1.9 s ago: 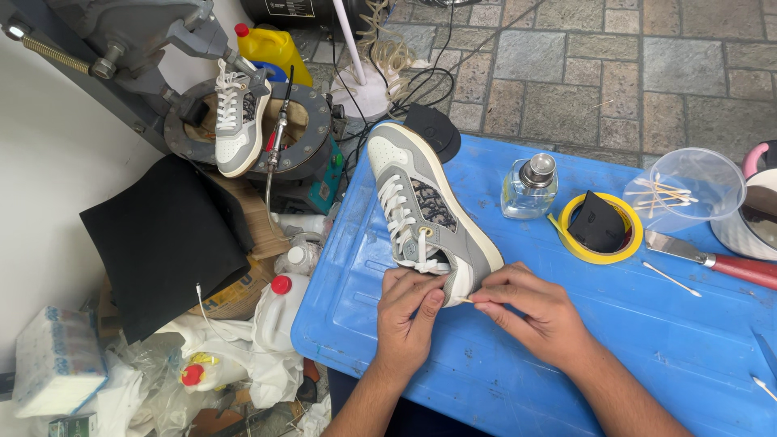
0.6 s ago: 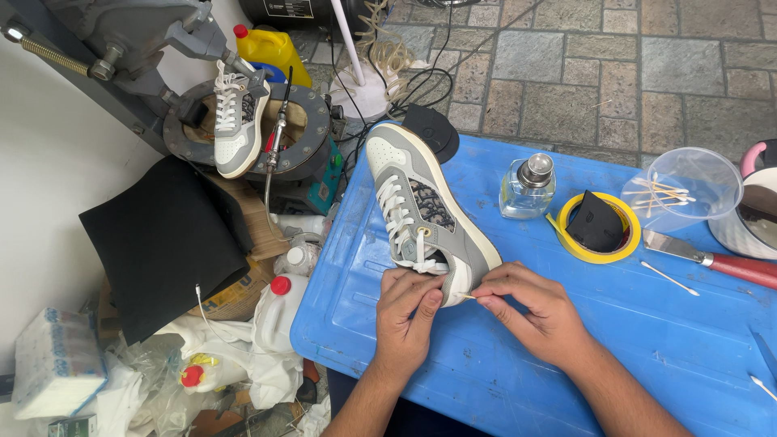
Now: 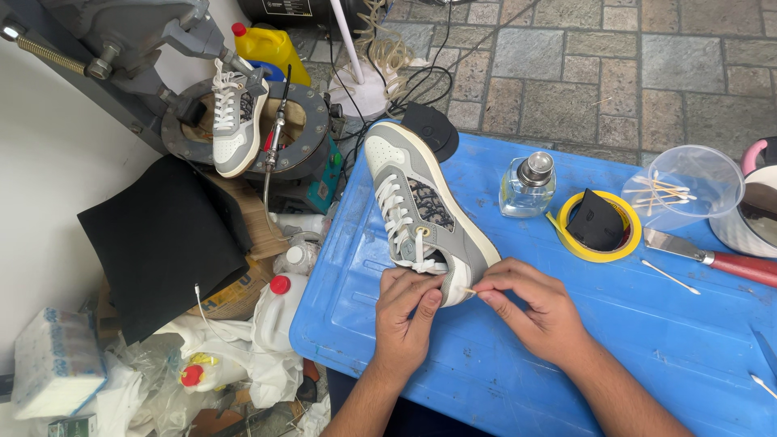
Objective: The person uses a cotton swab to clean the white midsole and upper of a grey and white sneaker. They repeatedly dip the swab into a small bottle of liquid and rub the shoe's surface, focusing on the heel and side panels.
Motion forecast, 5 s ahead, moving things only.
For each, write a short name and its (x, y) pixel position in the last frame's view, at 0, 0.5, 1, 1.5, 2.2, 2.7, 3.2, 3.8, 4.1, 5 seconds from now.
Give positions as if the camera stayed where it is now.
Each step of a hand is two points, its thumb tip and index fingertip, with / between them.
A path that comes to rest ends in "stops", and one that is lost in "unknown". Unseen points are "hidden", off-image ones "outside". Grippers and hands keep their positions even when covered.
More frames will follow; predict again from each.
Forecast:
cotton swab: (476, 291) (530, 236) (573, 149) (564, 150) (563, 212) (493, 292) (485, 283) (480, 283) (479, 291) (486, 289)
right hand: (485, 297)/(479, 287) (536, 242)/(532, 238) (575, 156)/(576, 152) (567, 151)/(573, 151) (563, 223)/(569, 218) (497, 303)/(503, 294) (486, 290)/(481, 282) (481, 290)/(477, 279) (477, 297)/(473, 288) (485, 295)/(484, 287)

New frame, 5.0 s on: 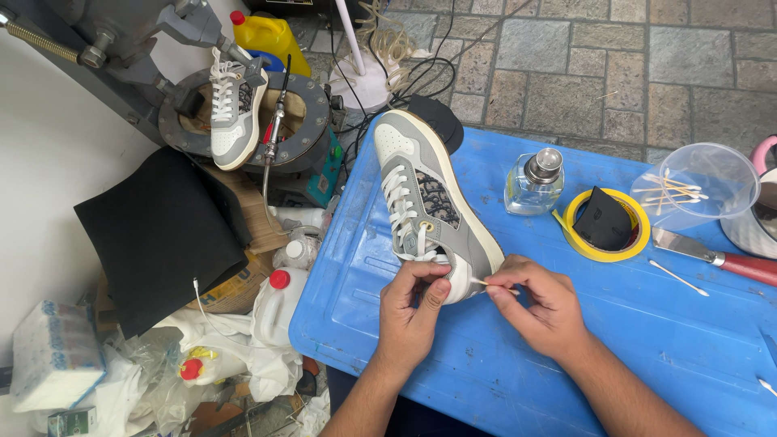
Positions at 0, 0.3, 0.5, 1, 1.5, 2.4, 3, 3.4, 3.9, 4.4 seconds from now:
cotton swab: (492, 285) (492, 288) (493, 285) (493, 292) (491, 294) (477, 300) (479, 297) stops
right hand: (491, 291)/(490, 283) (489, 293)/(489, 286) (489, 291)/(489, 283) (487, 297)/(487, 289) (485, 299)/(484, 291) (479, 306)/(480, 297) (480, 305)/(480, 294) stops

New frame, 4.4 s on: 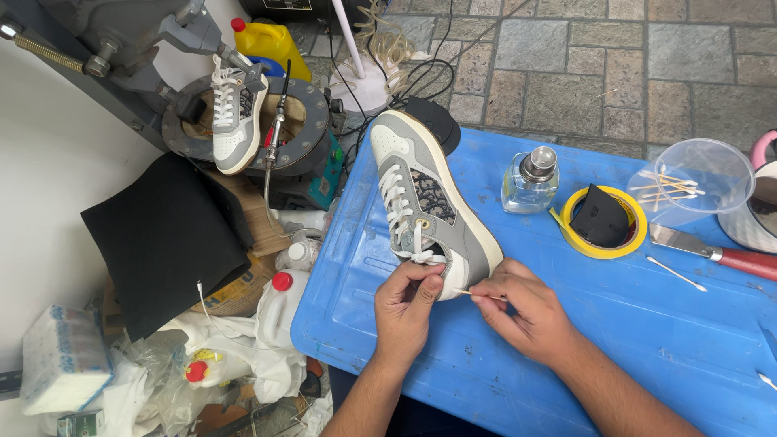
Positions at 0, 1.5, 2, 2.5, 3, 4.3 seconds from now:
cotton swab: (480, 294) (480, 287) (487, 280) (483, 280) (477, 290) (474, 293)
right hand: (475, 301)/(477, 289) (480, 291)/(478, 281) (483, 283)/(480, 277) (480, 285)/(479, 280) (474, 293)/(475, 287) (473, 295)/(479, 291)

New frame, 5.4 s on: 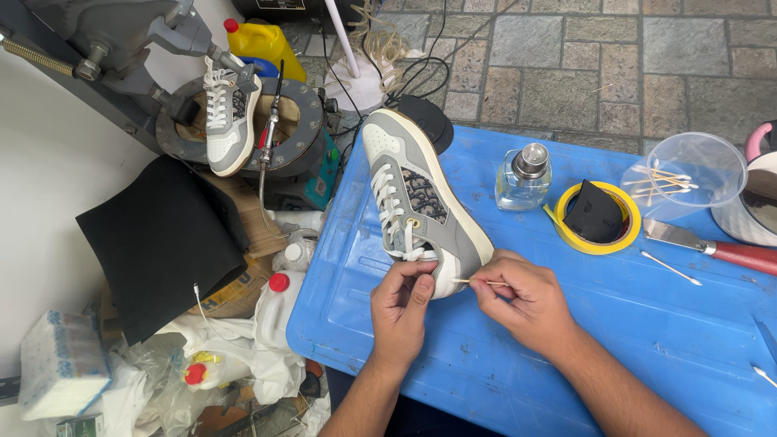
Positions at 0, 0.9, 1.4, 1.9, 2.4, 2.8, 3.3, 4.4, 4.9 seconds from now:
cotton swab: (480, 282) (479, 282) (504, 234) (558, 154) (556, 157) (493, 277) (489, 274) (487, 277) (481, 285)
right hand: (474, 285)/(476, 281) (475, 285)/(477, 281) (511, 242)/(511, 238) (557, 161)/(569, 158) (553, 172)/(564, 168) (498, 285)/(493, 276) (489, 280)/(485, 271) (486, 283)/(485, 273) (482, 288)/(483, 280)

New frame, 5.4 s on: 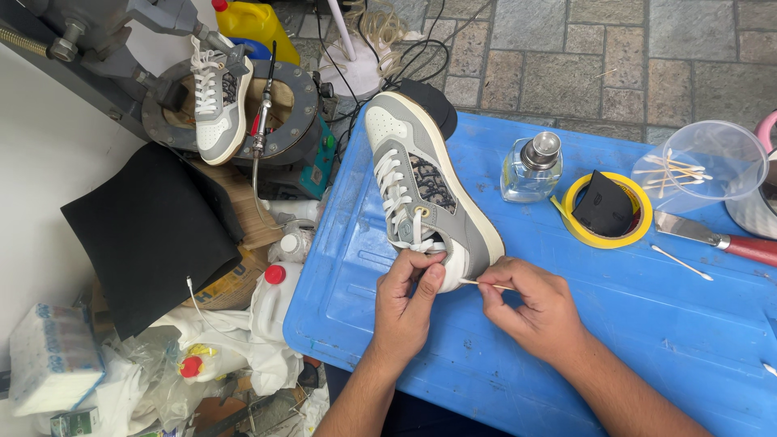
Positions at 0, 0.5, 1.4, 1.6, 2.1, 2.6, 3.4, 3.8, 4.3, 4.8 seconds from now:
cotton swab: (486, 284) (484, 286) (477, 288) (469, 292) (471, 292) (479, 289) (468, 294) stops

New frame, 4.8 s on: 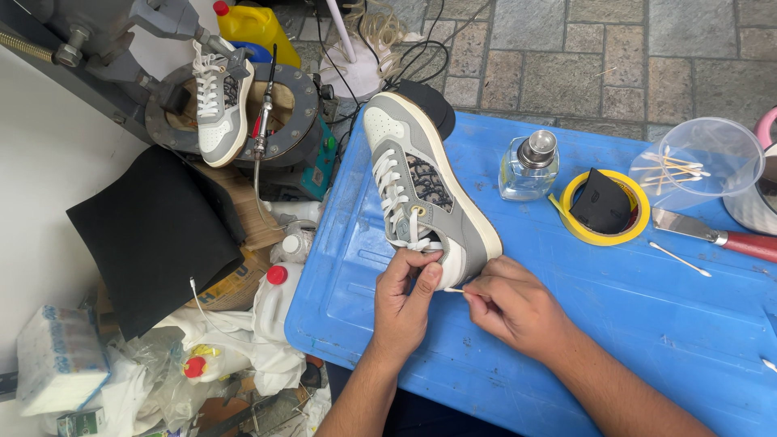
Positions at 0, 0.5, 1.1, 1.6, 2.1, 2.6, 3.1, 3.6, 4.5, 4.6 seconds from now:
cotton swab: (466, 291) (475, 290) (488, 275) (472, 277) (467, 276) (472, 273) (473, 264) (470, 262) (591, 287) (645, 292)
left hand: (436, 267)/(440, 260) (438, 272)/(441, 258) (461, 288)/(430, 244) (459, 290)/(433, 266) (419, 268)/(430, 277) (419, 268)/(430, 277) (422, 269)/(433, 277) (426, 271)/(437, 276) (459, 290)/(437, 252) (460, 286)/(439, 248)
right hand: (471, 298)/(475, 291) (477, 294)/(481, 287) (489, 281)/(485, 272) (472, 283)/(473, 273) (465, 283)/(465, 270) (468, 279)/(467, 268) (472, 267)/(468, 259) (471, 266)/(468, 260) (591, 291)/(593, 284) (642, 297)/(648, 287)

